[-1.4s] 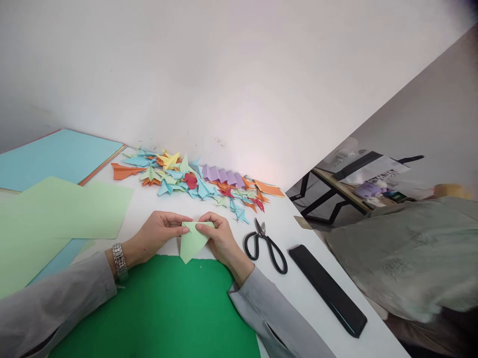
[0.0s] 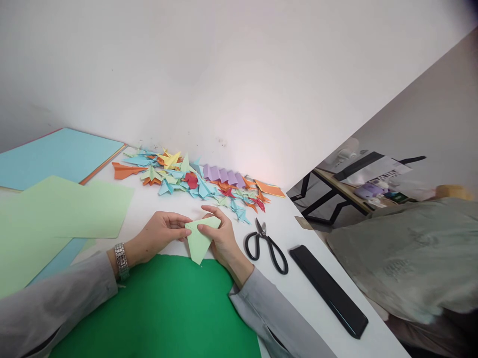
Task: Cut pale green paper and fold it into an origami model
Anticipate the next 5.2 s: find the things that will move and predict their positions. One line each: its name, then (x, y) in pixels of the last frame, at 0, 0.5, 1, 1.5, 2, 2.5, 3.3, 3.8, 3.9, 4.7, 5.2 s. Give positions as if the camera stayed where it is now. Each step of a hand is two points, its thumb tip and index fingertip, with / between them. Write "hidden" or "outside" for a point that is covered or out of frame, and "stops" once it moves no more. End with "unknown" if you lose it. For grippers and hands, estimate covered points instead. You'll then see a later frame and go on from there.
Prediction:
right hand: (198, 226)/(203, 208) (197, 220)/(197, 219) (195, 225)/(198, 226) (195, 225)/(194, 228) (194, 225)/(194, 230) (198, 222)/(196, 232) (194, 228)/(196, 220) (194, 229)/(193, 221) (195, 228)/(194, 221) (198, 223)/(198, 220) (193, 230)/(194, 222)

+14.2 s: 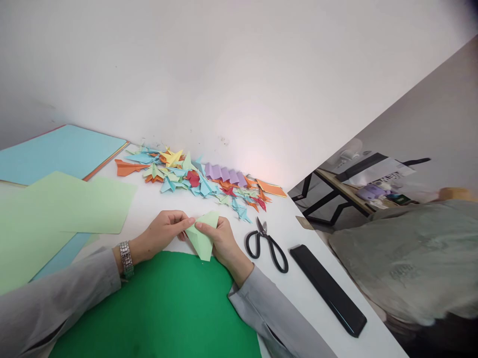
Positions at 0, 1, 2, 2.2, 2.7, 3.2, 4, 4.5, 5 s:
folded pale green paper: (202, 235) (201, 235) (200, 235) (201, 233) (200, 212) (198, 206) (201, 209) stops
left hand: (197, 220)/(190, 231) (197, 225)/(188, 234) (196, 222)/(187, 230) (196, 220)/(189, 229) (190, 209)/(188, 215) (193, 215)/(194, 225) stops
right hand: (195, 224)/(196, 226) (196, 224)/(197, 229) (195, 222)/(197, 227) (197, 221)/(200, 225) (192, 225)/(193, 231) (198, 220)/(198, 219) (198, 221)/(202, 214) (194, 225)/(199, 216) (195, 223)/(202, 212)

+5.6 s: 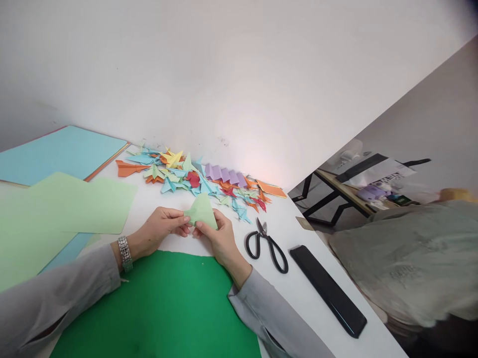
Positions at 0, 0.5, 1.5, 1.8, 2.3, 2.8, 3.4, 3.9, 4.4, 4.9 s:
folded pale green paper: (201, 212) (200, 211) (197, 210) (197, 209) (194, 207) (193, 211) (189, 209) (189, 209) stops
left hand: (193, 217)/(192, 228) (193, 217)/(192, 227) (195, 220)/(192, 227) (196, 220)/(192, 225) (197, 225)/(192, 224) (198, 231)/(197, 229) (198, 229)/(195, 227) (199, 230)/(195, 226) (201, 230)/(184, 233) (200, 224)/(185, 233)
right hand: (195, 222)/(198, 215) (196, 222)/(199, 222) (198, 220)/(199, 219) (200, 218)/(199, 216) (199, 215)/(196, 225) (198, 217)/(201, 227) (199, 216)/(197, 228) (192, 220)/(196, 228) (196, 219)/(200, 226) (197, 218)/(200, 226)

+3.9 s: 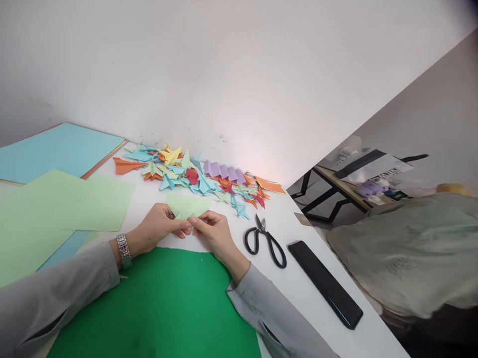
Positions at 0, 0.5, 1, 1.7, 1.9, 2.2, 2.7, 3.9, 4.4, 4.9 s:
folded pale green paper: (187, 206) (191, 204) (191, 204) (189, 205) (189, 205) (189, 205) (190, 206) (197, 207) (199, 210) (199, 210)
left hand: (197, 226)/(193, 223) (199, 226)/(182, 230) (198, 221)/(184, 230) (197, 224)/(191, 235) stops
right hand: (190, 217)/(194, 224) (194, 215)/(198, 223) (195, 215)/(198, 222) (198, 212)/(197, 227) (197, 213)/(196, 227) (195, 214)/(195, 227) (192, 216)/(194, 227) (195, 215)/(196, 225) (193, 218)/(194, 225) (197, 213)/(195, 226)

